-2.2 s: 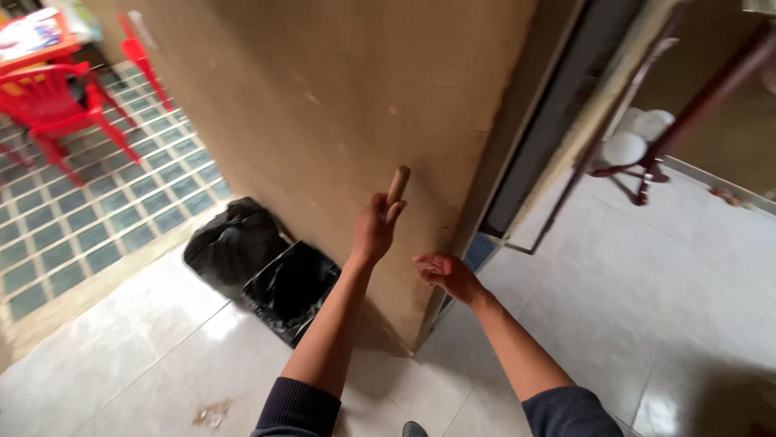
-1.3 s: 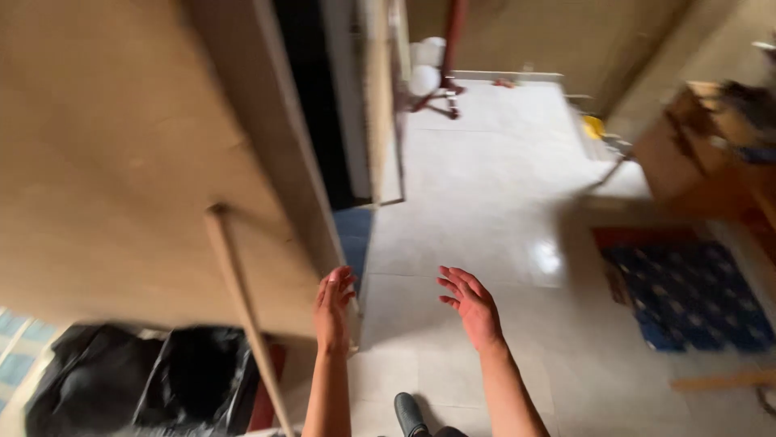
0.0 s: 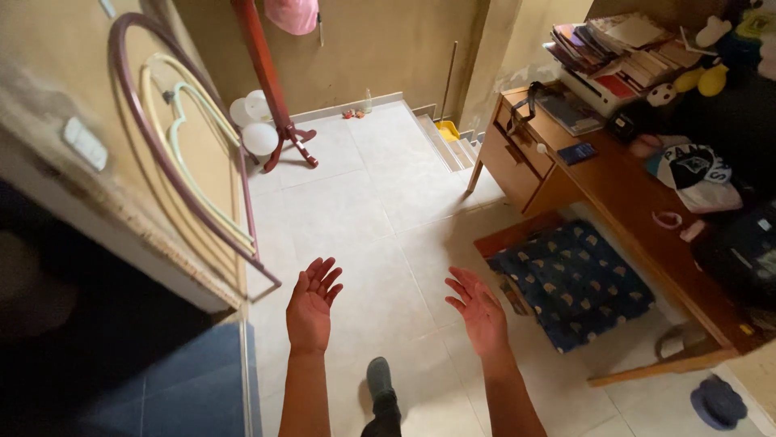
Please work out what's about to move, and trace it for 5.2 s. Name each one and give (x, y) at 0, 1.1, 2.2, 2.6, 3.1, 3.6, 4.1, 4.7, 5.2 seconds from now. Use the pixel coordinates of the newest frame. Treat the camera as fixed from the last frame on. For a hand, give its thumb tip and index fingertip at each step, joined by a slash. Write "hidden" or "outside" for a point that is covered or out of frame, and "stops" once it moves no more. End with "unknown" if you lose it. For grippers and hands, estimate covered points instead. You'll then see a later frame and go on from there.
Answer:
left hand: (302, 273)/(320, 260) (343, 92)/(354, 92) (362, 12)/(369, 13) (357, 6)/(364, 7) outside outside outside outside outside
right hand: (481, 286)/(462, 268) (455, 116)/(447, 111) (451, 33)/(446, 31) (444, 25)/(439, 24) (450, 22)/(445, 19) (455, 15)/(450, 13) (447, 3)/outside outside outside

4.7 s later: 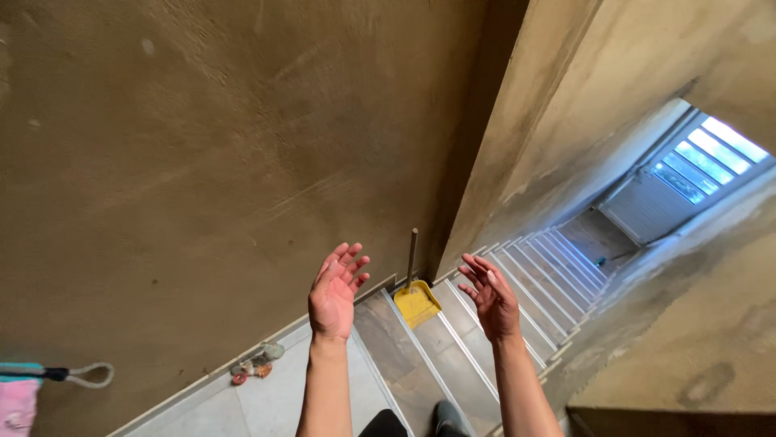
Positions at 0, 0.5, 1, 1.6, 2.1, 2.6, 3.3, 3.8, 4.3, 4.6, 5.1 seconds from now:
yellow long-handled dustpan: (415, 296) (415, 296) (415, 296) (415, 296) (415, 296) (415, 296) (441, 217) (442, 223) (453, 210) (442, 211) (393, 209)
left hand: (333, 262)/(345, 245) (379, 198)/(385, 187) (376, 177)/(381, 170) (386, 172)/(390, 167) (416, 165)/(418, 163) (432, 178)/(432, 177) (442, 177)/(436, 169) (440, 179)/(433, 176) (433, 142)/(426, 142) (409, 129)/(401, 132) (334, 135)/(327, 144)
right hand: (491, 274)/(476, 257) (495, 207)/(482, 198) (478, 187)/(467, 179) (467, 177)/(457, 173) (479, 172)/(468, 169) (469, 169)/(460, 169) (456, 162)/(448, 159) (452, 171)/(443, 170) (437, 187)/(433, 179) (414, 190)/(409, 183) (355, 190)/(346, 189)

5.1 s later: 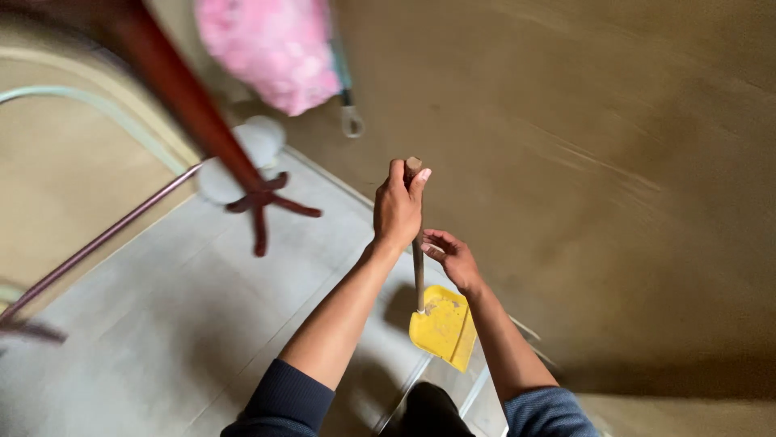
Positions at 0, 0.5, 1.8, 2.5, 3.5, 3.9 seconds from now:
yellow long-handled dustpan: (434, 319) (345, 320) (213, 417) outside outside outside
left hand: (426, 170)/(411, 170) (297, 188)/(282, 203) outside outside unknown
right hand: (425, 247)/(423, 234) (305, 262)/(298, 255) outside outside unknown

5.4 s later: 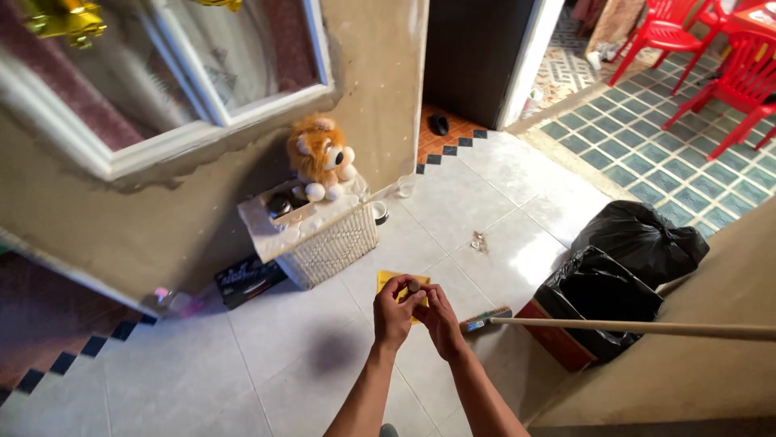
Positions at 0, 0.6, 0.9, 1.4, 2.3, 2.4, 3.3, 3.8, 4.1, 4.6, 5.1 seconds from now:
wooden-handled broom: (600, 325) (600, 325) (600, 325) (600, 325) (600, 325) (600, 325) (600, 325) (600, 325) (600, 325) (600, 325) (665, 315)
yellow long-handled dustpan: (401, 295) (433, 255) (447, 238) (456, 226) (458, 216) (458, 210) (463, 207) (461, 199) stops
left hand: (423, 291)/(415, 281) (444, 185)/(442, 176) (462, 166)/(460, 158) (470, 165)/(471, 160) (475, 152)/(478, 152) (473, 146)/(476, 148) (480, 148)/(482, 136) (534, 154)/(539, 144) (584, 182)/(592, 175) (645, 232)/(661, 227) (655, 225)/(665, 224)
right hand: (435, 290)/(417, 287) (459, 188)/(443, 189) (481, 160)/(461, 165) (518, 150)/(501, 156) (530, 144)/(514, 151) (530, 144)/(514, 150) (536, 146)/(520, 153) (582, 170)/(564, 172) (634, 218)/(615, 218) (738, 299)/(724, 303) (723, 281)/(721, 291)

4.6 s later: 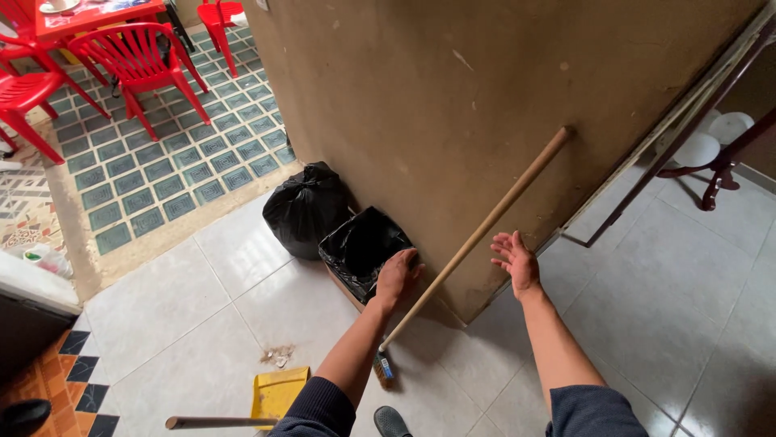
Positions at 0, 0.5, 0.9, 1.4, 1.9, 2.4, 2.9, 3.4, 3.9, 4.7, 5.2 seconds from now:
wooden-handled broom: (467, 248) (462, 254) (402, 272) (276, 310) (165, 360) (165, 362) (170, 390) (169, 371) (150, 419) (143, 426) (147, 426)
left hand: (421, 265)/(415, 249) (427, 260)/(418, 247) (398, 251)/(395, 241) (232, 280)/(240, 286) (111, 356)/(126, 354) (81, 335)/(95, 367) (50, 346)/(72, 379) (55, 334)/(88, 378) (10, 382)/(45, 421) (23, 398)/(58, 426) (55, 392)/(71, 435)
right hand: (519, 232)/(499, 233) (489, 229)/(478, 226) (381, 288)/(382, 266) (260, 327)/(260, 315) (172, 324)/(159, 342) (150, 397)/(143, 392) (179, 420)/(180, 421) (149, 396)/(130, 388) outside outside (108, 426)/outside

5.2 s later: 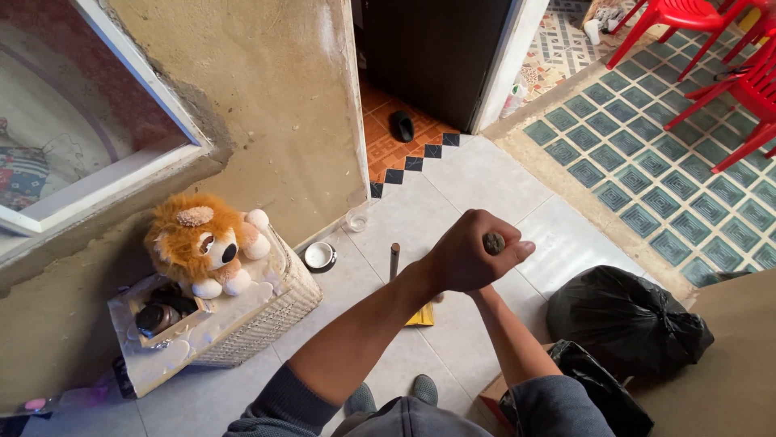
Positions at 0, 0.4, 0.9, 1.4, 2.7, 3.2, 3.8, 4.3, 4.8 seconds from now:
wooden-handled broom: (463, 272) (462, 274) (458, 275) (458, 272) (449, 272) (447, 266) (456, 258) (473, 244) (474, 233)
left hand: (527, 246)/(489, 263) (528, 252)/(490, 266) (525, 254)/(484, 265) (527, 247)/(483, 261) (504, 226)/(472, 256) (500, 234)/(461, 258) (504, 217)/(473, 243) (521, 238)/(505, 229) (402, 257)/(401, 244)
right hand: (460, 240)/(449, 231) (460, 239)/(447, 231) (461, 242)/(447, 233) (434, 260)/(440, 237) (424, 253)/(429, 230) (422, 251)/(423, 234) (433, 241)/(436, 228) (457, 233)/(465, 226) (460, 237)/(463, 231)

